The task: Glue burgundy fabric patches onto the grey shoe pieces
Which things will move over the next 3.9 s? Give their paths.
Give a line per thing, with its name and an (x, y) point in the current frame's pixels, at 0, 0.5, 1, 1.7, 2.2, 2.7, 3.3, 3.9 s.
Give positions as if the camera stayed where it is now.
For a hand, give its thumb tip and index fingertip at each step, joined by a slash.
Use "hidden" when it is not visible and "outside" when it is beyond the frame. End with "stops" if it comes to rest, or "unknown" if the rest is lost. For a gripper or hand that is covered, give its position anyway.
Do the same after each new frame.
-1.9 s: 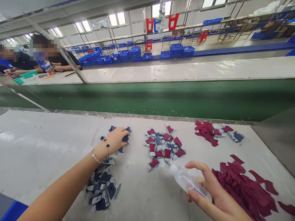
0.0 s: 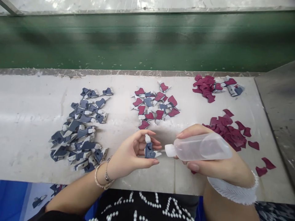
clear plastic glue bottle: (201, 148) (188, 153) (186, 154) (184, 157) (183, 158) (185, 156) (187, 162) (187, 161)
grey and blue shoe piece: (149, 149) (152, 146) (153, 146) (152, 144) stops
left hand: (159, 163)/(156, 135) (160, 160)/(156, 131) (161, 158)/(155, 133) (160, 155)/(154, 133) (161, 157)/(154, 133) (160, 156)/(154, 133) (158, 155)/(152, 131) (159, 157)/(154, 132)
right hand: (183, 162)/(181, 140) (165, 154)/(177, 150) (164, 152)/(177, 151) (161, 155)/(171, 152) (162, 157)/(171, 153) (164, 155)/(175, 152) (164, 160)/(174, 159) (166, 160)/(175, 159)

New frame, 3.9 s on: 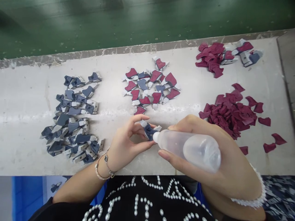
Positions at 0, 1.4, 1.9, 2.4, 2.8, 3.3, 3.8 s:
clear plastic glue bottle: (188, 148) (189, 148) (189, 145) (187, 147) (190, 145) (195, 142) (212, 143)
grey and blue shoe piece: (150, 130) (147, 127) (148, 129) (145, 126) (146, 127) (147, 127) (143, 129)
left hand: (156, 144)/(150, 118) (152, 138)/(144, 116) (153, 139)/(147, 117) (151, 136)/(142, 115) (151, 136)/(142, 115) (154, 139)/(144, 116) (153, 141)/(142, 121)
right hand: (162, 149)/(173, 147) (161, 149)/(175, 147) (160, 148)/(172, 142) (159, 150)/(173, 148) (161, 145)/(174, 143) (166, 141)/(180, 139) (175, 150)/(188, 138)

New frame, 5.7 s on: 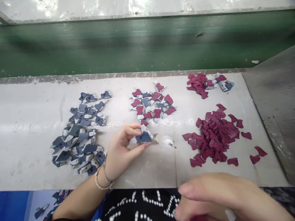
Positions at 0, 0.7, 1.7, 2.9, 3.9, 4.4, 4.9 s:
grey and blue shoe piece: (144, 136) (156, 120) (158, 124) (157, 123) (159, 123) (159, 127) (159, 130)
burgundy fabric patch: hidden (162, 124) (159, 127) (159, 127) (157, 127) (158, 132) (159, 135)
left hand: (146, 143)/(140, 136) (158, 126)/(155, 120) (161, 132)/(159, 125) (161, 133)/(159, 124) (161, 131)/(156, 122) (162, 134)/(156, 132) (165, 141)/(155, 135)

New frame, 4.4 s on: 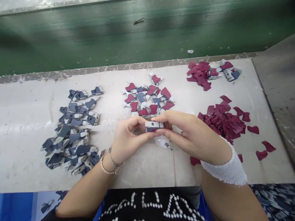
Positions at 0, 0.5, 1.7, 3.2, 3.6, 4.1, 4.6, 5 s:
clear plastic glue bottle: (162, 142) (162, 142) (188, 128) (194, 139) (193, 139) (193, 142) (194, 141) (195, 141)
grey and blue shoe piece: (154, 125) (155, 129) (158, 102) stops
burgundy fabric patch: (153, 130) (154, 134) (159, 100) stops
grey and blue shoe piece: hidden hidden (128, 108) (151, 131) stops
left hand: (158, 133)/(151, 130) (161, 141)/(149, 135) (122, 108)/(122, 96) (164, 142)/(155, 125) stops
right hand: (159, 129)/(153, 126) (154, 134)/(155, 132) (194, 135)/(177, 109) (170, 145)/(183, 135) (168, 144)/(180, 134) (168, 147)/(179, 137) stops

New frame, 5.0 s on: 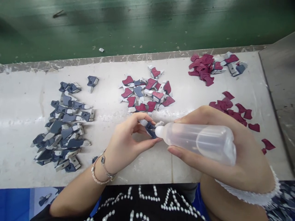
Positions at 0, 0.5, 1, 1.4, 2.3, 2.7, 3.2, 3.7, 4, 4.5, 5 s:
clear plastic glue bottle: (197, 140) (199, 144) (202, 147) (200, 146) (203, 140) (237, 139) (172, 132) (159, 135) stops
grey and blue shoe piece: (150, 128) (150, 127) (150, 127) (150, 127) (150, 127) (147, 126) (131, 113) (133, 113) (135, 114) (139, 116) (136, 113)
burgundy fabric patch: hidden hidden hidden hidden hidden hidden hidden (206, 111) (203, 111) (188, 110) (147, 117)
left hand: (160, 140)/(153, 122) (156, 137)/(151, 120) (153, 135)/(151, 118) (152, 134)/(150, 119) (155, 134)/(153, 123) (156, 134)/(148, 121) (142, 119)/(132, 108) (140, 118)/(131, 110) (144, 118)/(134, 111) (145, 120)/(137, 113) (141, 120)/(135, 113)
right hand: (168, 145)/(181, 136) (170, 148)/(181, 139) (173, 151)/(183, 142) (172, 151)/(181, 143) (172, 144)/(182, 135) (187, 143)/(203, 131) (162, 143)/(156, 131) (199, 111)/(198, 105) (195, 108)/(195, 107) (190, 108)/(185, 110) (149, 113)/(154, 113)

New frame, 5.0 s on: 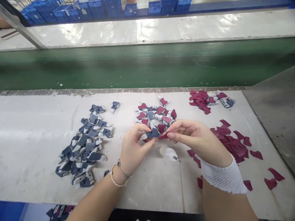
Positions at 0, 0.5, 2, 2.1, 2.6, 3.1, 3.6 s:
grey and blue shoe piece: (152, 133) (155, 135) (159, 137) (159, 137) (161, 139) (160, 134) (159, 139)
burgundy fabric patch: (163, 136) (159, 137) (161, 142) (162, 141) (164, 144) (160, 139) (159, 143)
left hand: (155, 138)/(151, 133) (159, 142)/(155, 135) (162, 147)/(159, 143) (163, 148)/(160, 142) (164, 151)/(162, 144) (161, 145)/(157, 138) (163, 146)/(158, 141)
right hand: (165, 133)/(168, 133) (160, 136)/(166, 136) (163, 135)/(161, 141) (164, 135)/(160, 141) (166, 139)/(164, 144) (166, 139)/(158, 132) (168, 141)/(154, 135)

